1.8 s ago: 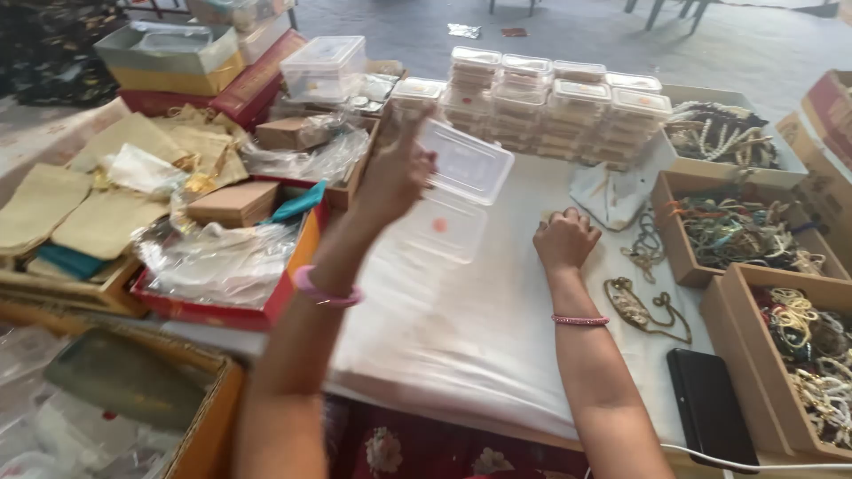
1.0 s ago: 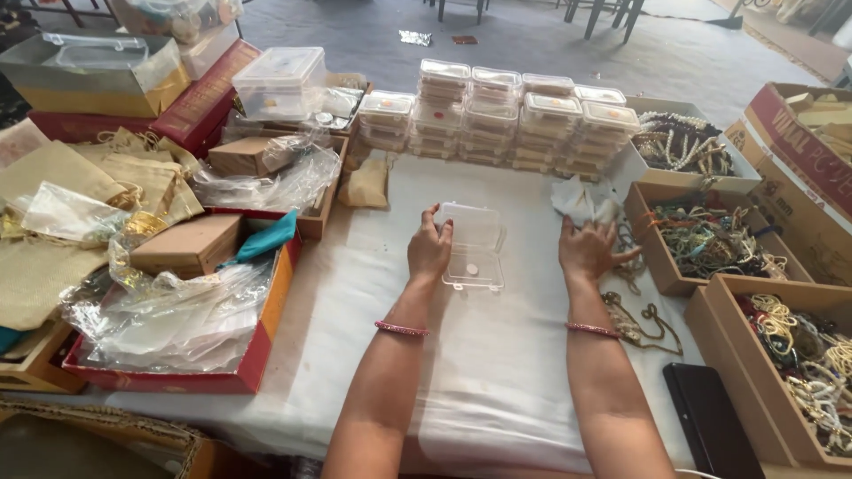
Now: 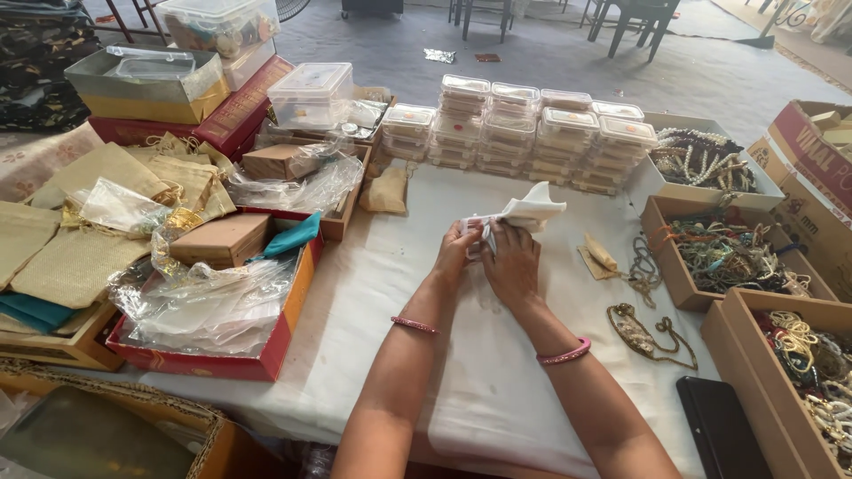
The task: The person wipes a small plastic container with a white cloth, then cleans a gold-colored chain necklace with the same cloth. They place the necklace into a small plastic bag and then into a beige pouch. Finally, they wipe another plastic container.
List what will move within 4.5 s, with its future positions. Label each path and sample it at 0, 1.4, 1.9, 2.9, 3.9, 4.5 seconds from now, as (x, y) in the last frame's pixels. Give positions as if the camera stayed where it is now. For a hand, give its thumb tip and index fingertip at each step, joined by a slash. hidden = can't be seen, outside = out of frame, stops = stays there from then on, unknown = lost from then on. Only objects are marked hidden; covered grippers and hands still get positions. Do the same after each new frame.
small clear hinged plastic container with red dot: (482, 246) (484, 249) (479, 253) (485, 265) (482, 263) (488, 257)
white cloth: (523, 214) (514, 234) (501, 233) (510, 252) (503, 244) (480, 268)
left hand: (474, 222)/(478, 219) (475, 219)/(485, 234) (457, 214)/(480, 223) (466, 217)/(483, 226) (473, 228)/(484, 228) (471, 229)/(482, 227)
right hand: (484, 244)/(493, 220) (479, 251)/(482, 244) (467, 260)/(465, 237) (477, 262)/(467, 235) (493, 247)/(508, 231) (467, 264)/(470, 255)

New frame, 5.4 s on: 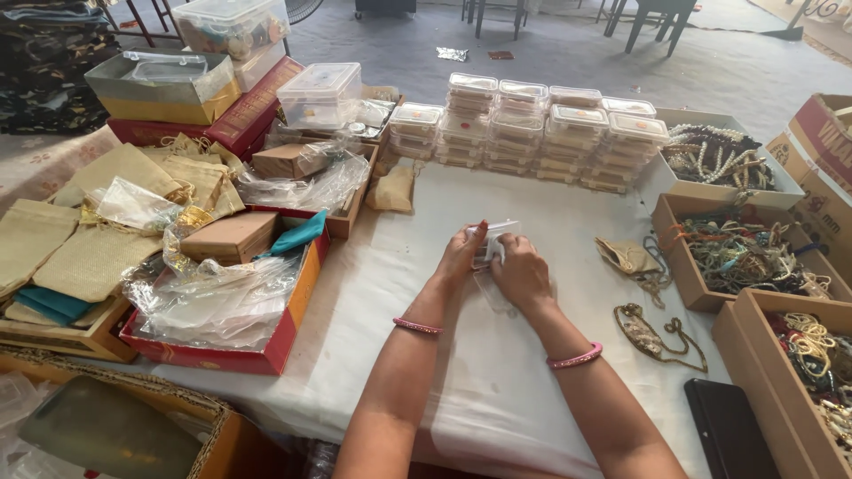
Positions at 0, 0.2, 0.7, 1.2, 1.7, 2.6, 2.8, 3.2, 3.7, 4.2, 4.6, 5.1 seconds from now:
small clear hinged plastic container with red dot: (491, 262) (491, 247) (479, 248) (471, 237) (470, 241) (477, 237) (476, 236) (472, 236) (482, 249) (497, 241) (501, 245) (505, 234)
white cloth: (498, 253) (486, 263) (504, 251) (471, 250) (468, 254) (489, 256) (488, 265) (459, 282) (502, 276) (540, 210) (532, 216) (484, 238)
left hand: (483, 224)/(488, 228) (469, 216)/(475, 220) (466, 216)/(466, 223) (447, 212)/(457, 213) (451, 212)/(456, 219) (457, 213)/(466, 213) (455, 213)/(464, 213) (449, 211)/(454, 212) (463, 246)/(480, 221) (471, 213)/(475, 214) (490, 252)/(492, 211) (462, 213)/(492, 224)
right hand: (499, 256)/(507, 238) (484, 260)/(482, 246) (505, 259)/(502, 243) (475, 269)/(458, 255) (476, 273)/(460, 257) (485, 260)/(500, 248) (484, 271)/(499, 269) (458, 285)/(467, 281) (494, 264)/(501, 247) (533, 229)/(553, 204) (533, 242)/(526, 212) (479, 256)/(479, 238)

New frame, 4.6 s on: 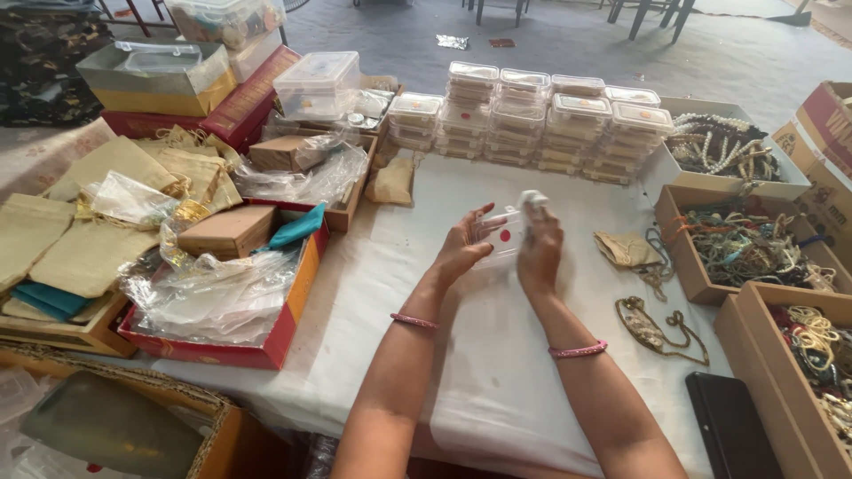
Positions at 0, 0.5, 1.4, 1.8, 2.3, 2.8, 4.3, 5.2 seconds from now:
small clear hinged plastic container with red dot: (501, 238) (505, 227) (505, 233) (495, 224) (490, 219) (490, 216) (490, 220) (500, 232)
white cloth: (532, 209) (483, 231) (520, 243) (496, 260) (498, 247) (500, 252) (518, 224) (520, 220)
left hand: (489, 245)/(492, 203) (462, 206)/(491, 217) (505, 230)/(500, 219) (487, 221)/(489, 231) (492, 237)/(482, 212) (488, 224)/(488, 221) (474, 221)/(459, 200) (486, 217)/(512, 224)
right hand: (533, 235)/(526, 205) (478, 249)/(478, 231) (520, 232)/(527, 217) (482, 251)/(481, 234) (491, 245)/(488, 227) (492, 249)/(488, 230) (514, 226)/(535, 195) (521, 226)/(526, 196)

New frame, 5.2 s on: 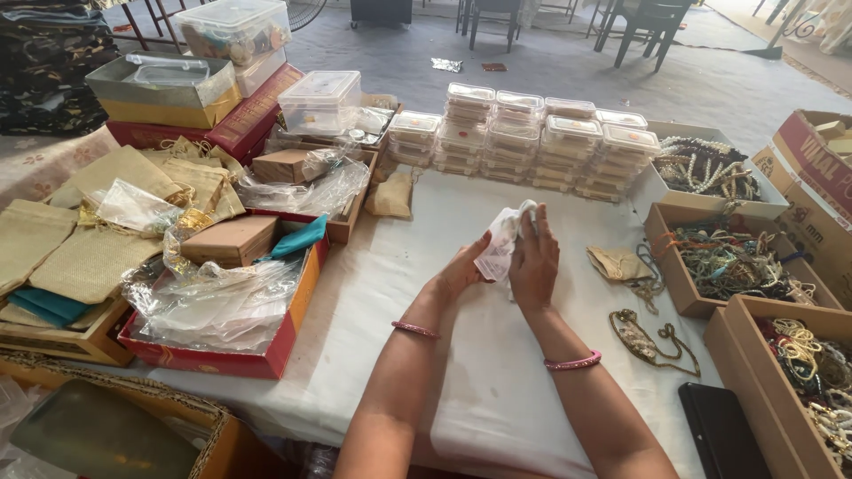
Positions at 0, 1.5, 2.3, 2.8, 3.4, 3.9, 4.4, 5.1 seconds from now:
small clear hinged plastic container with red dot: (498, 245) (487, 235) (491, 244) (492, 249) (466, 222) (472, 225) (471, 220) (473, 229)
white cloth: (518, 233) (471, 255) (476, 256) (522, 258) (480, 258) (488, 253) (515, 253) (497, 264)
left hand: (484, 230)/(509, 237) (480, 257)/(478, 226) (477, 261)/(482, 230) (498, 259)/(491, 249) (462, 225)/(435, 204) (461, 225)/(455, 217) (458, 218)/(454, 215) (493, 248)/(449, 195)
right hand: (519, 239)/(523, 210) (480, 270)/(466, 255) (483, 270)/(472, 255) (532, 247)/(530, 225) (478, 264)/(481, 242) (490, 261)/(479, 251) (528, 236)/(530, 231) (508, 254)/(501, 227)

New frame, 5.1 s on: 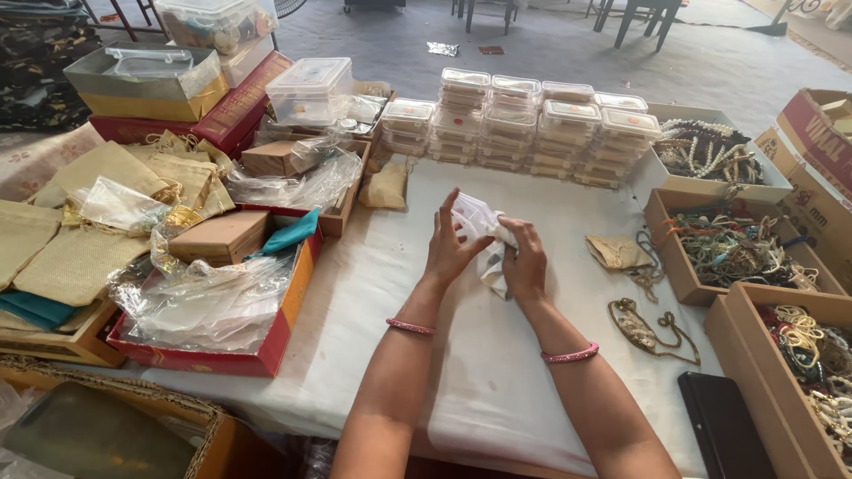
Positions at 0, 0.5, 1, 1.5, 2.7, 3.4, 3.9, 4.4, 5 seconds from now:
small clear hinged plastic container with red dot: (473, 221) (488, 230) (506, 221) (480, 216) (456, 217) (491, 259) stops
white cloth: (498, 255) (523, 219) (527, 220) (478, 230) (535, 221) (537, 209) stops
small beige pouch: (616, 251) (616, 251) (616, 251) (616, 251) (616, 251) (533, 223) (492, 235) stops
left hand: (493, 240)/(448, 187) (479, 237)/(468, 225) (482, 250)/(487, 199) (453, 221)/(449, 196) (434, 221)/(423, 186) (481, 240)/(475, 218) (489, 232)/(484, 225) (492, 236)/(487, 227) (488, 231)/(479, 228)
right hand: (509, 246)/(502, 219) (514, 233)/(529, 200) (511, 231)/(523, 205) (486, 250)/(467, 232) (532, 237)/(521, 219) (541, 228)/(537, 221) (500, 239)/(503, 226) (497, 238)/(499, 231) (498, 242)/(499, 235)

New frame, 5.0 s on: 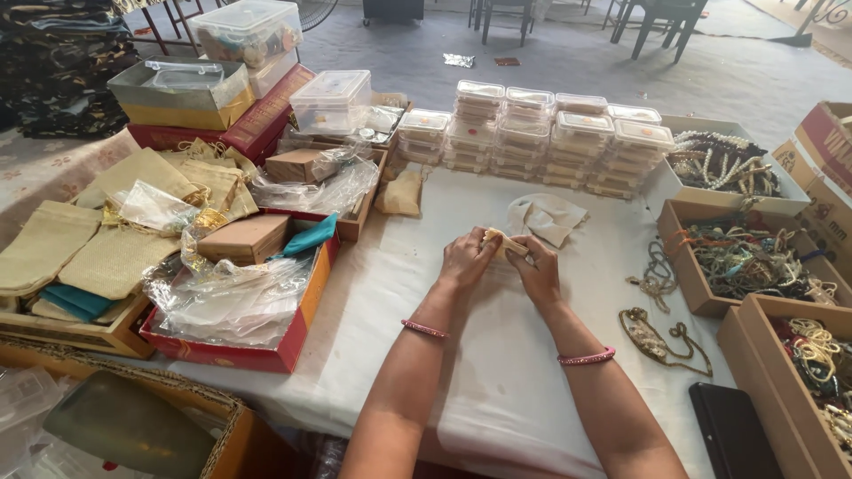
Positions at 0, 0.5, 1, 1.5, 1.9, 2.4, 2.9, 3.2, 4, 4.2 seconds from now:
small beige pouch: (505, 242) (503, 246) (502, 258) (503, 263) (503, 263) (503, 263) (502, 267) (501, 270) (505, 273) (518, 275)
left hand: (498, 238)/(489, 236) (505, 248)/(495, 242) (487, 262)/(494, 251) (500, 266)/(495, 235) (509, 259)/(473, 201) (504, 263)/(499, 248) (502, 263)/(497, 246) (493, 291)/(505, 249) (496, 295)/(505, 249) (503, 307)/(491, 236)
right hand: (507, 250)/(509, 242) (511, 255)/(512, 248) (508, 262)/(507, 253) (524, 240)/(526, 233) (553, 227)/(529, 227) (575, 226)/(571, 233) (497, 258)/(499, 234) (508, 293)/(505, 243) (515, 300)/(511, 249) (532, 295)/(525, 244)

